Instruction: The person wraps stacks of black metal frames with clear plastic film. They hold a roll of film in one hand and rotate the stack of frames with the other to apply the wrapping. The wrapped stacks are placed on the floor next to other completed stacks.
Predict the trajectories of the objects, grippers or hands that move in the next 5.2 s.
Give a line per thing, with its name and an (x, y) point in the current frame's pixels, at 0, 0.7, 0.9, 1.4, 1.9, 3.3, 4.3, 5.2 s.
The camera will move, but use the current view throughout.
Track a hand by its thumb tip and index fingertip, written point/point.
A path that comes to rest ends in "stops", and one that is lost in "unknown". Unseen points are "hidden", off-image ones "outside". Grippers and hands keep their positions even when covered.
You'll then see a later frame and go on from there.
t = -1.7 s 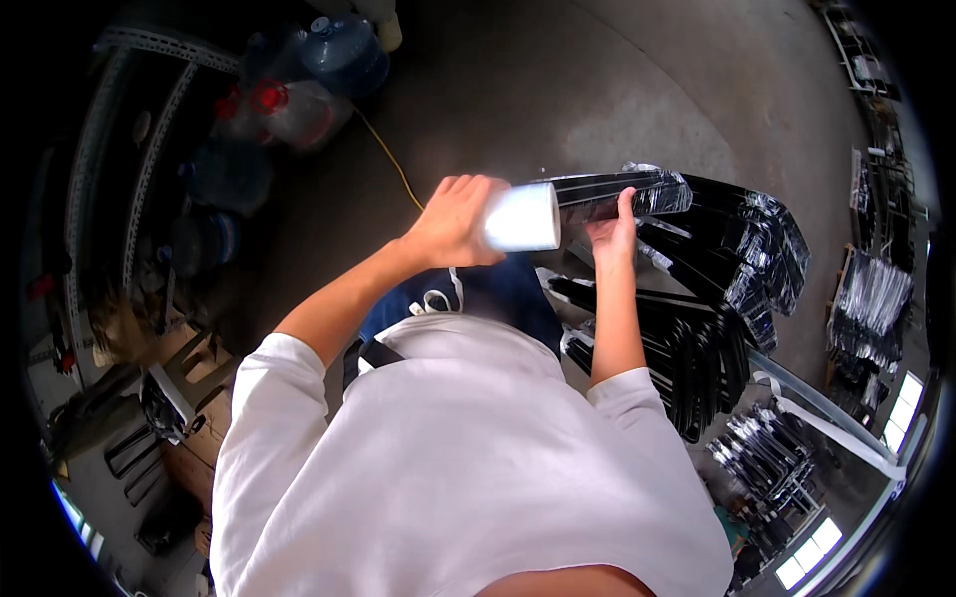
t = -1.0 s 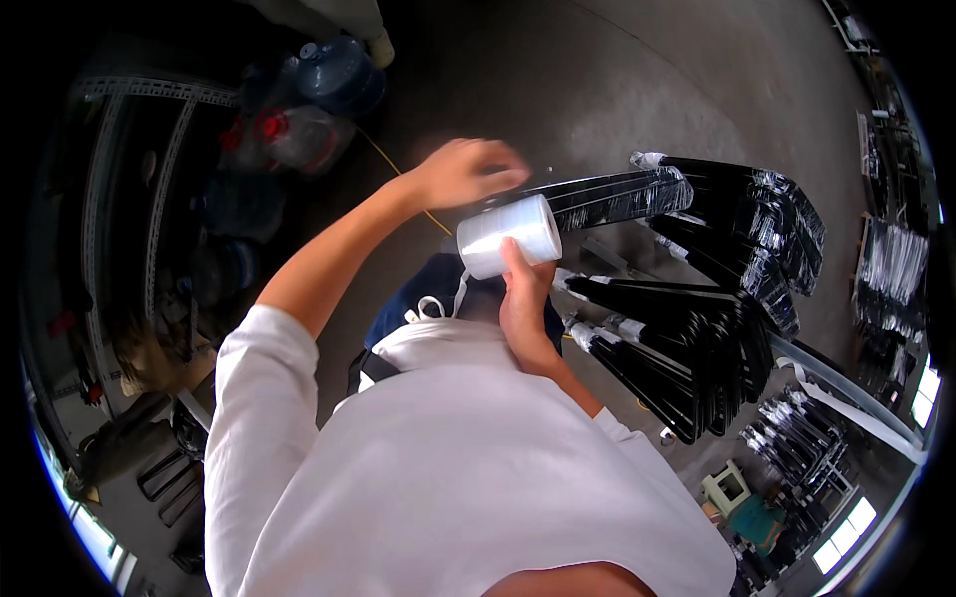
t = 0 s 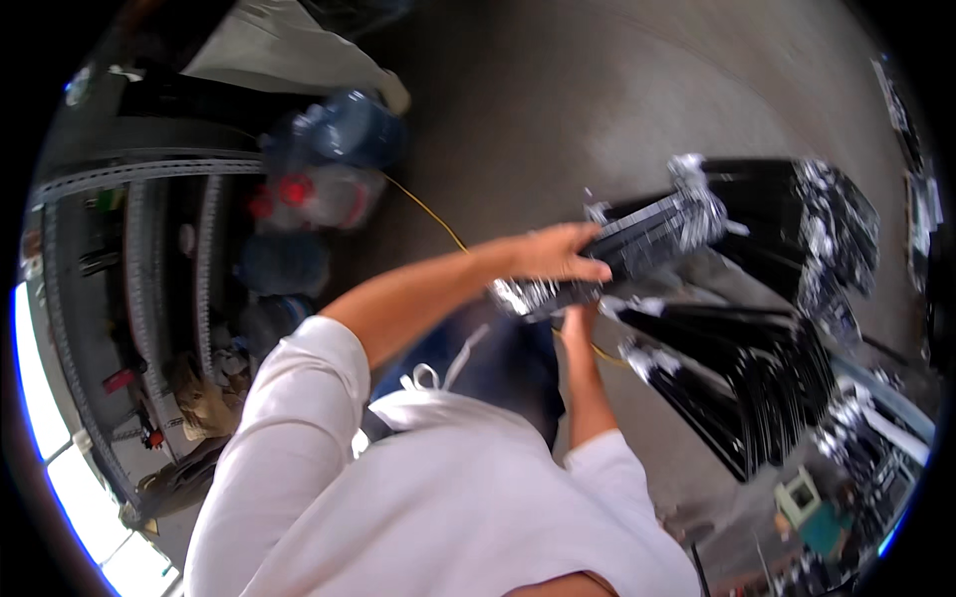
roll of clear plastic film: (526, 290) (527, 250) (511, 257) (462, 283) (478, 351) (468, 314) (459, 344) (455, 323)
film-wrapped stack of black metal frames: (620, 251) (620, 262) (621, 268) (610, 254) (613, 267) (629, 299) (620, 302) (608, 260)
left hand: (604, 279)/(599, 250) (507, 287)/(520, 222) (501, 297)/(500, 235) (475, 328)/(457, 271) (483, 385)/(488, 335) (456, 349)/(459, 283) (480, 377)/(453, 322) (462, 330)/(446, 306)
right hand: (559, 285)/(572, 271) (549, 252)/(532, 240) (548, 258)/(530, 245) (519, 318)/(527, 306) (466, 389)/(496, 330) (488, 340)/(447, 292) (499, 302)/(492, 323) (495, 288)/(501, 317)

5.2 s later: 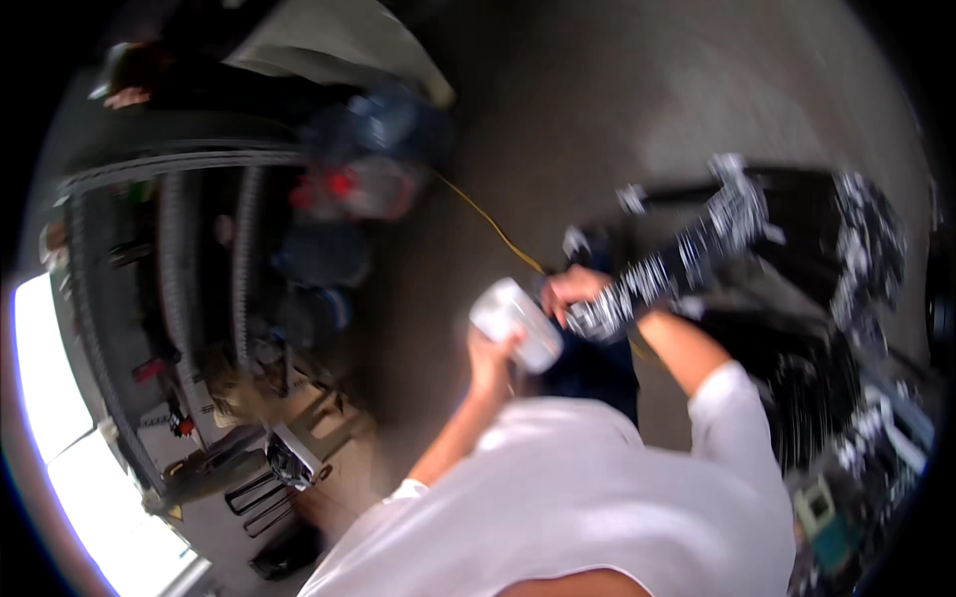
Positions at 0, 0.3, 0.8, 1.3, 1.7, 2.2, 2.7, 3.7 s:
roll of clear plastic film: (515, 324) (510, 323) (453, 298) (439, 288) (462, 272) (513, 267) (564, 267) (817, 88)
film-wrapped stack of black metal frames: (668, 269) (669, 269) (684, 288) (675, 286) (673, 263) (661, 255) (670, 216) (844, 104)
left hand: (524, 332)/(505, 306) (515, 321)/(494, 303) (453, 291)/(437, 289) (437, 281)/(424, 272) (452, 269)/(453, 247) (483, 248)/(523, 232) (543, 243)/(571, 234) (832, 66)/(810, 77)
right hand: (558, 291)/(561, 319) (551, 297)/(542, 306) (566, 300)/(567, 323) (552, 332)/(563, 342) (542, 268)/(553, 316) (678, 232)/(657, 225) (695, 193)/(659, 190) (858, 108)/(842, 90)

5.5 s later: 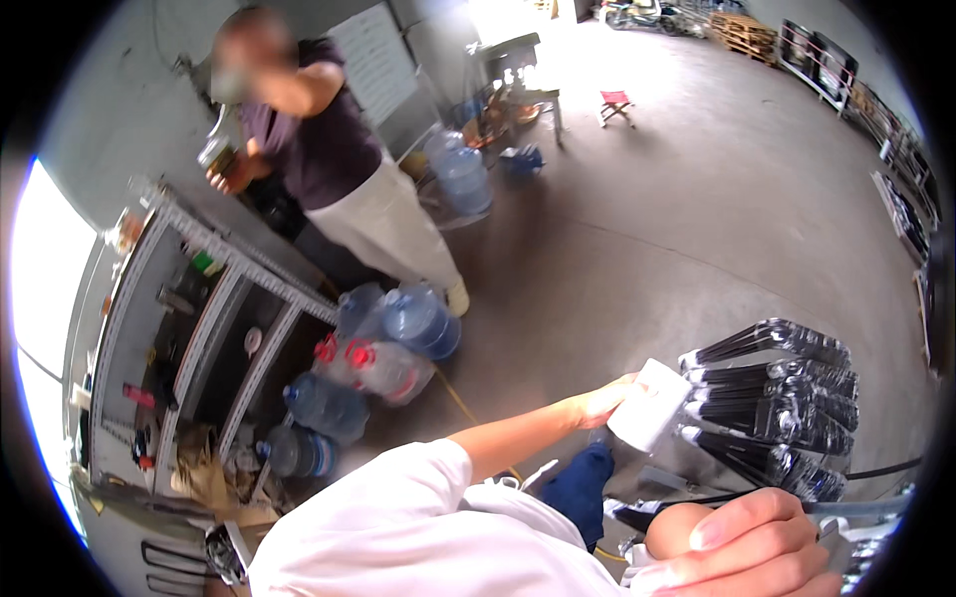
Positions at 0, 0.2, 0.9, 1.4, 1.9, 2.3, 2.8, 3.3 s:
roll of clear plastic film: (650, 404) (568, 484) outside outside outside outside outside outside
bare stack of black metal frames: (701, 596) (701, 596) (701, 596) (701, 596) (707, 577) outside (677, 575) (686, 581)
left hand: (656, 399)/(676, 396) (559, 473)/(596, 456) outside outside (702, 558)/(714, 556) (642, 572)/(670, 567) (683, 525)/(699, 532) (706, 544)/(709, 550)
right hand: outside (567, 575)/(565, 550) outside outside outside/(748, 591) outside outside outside

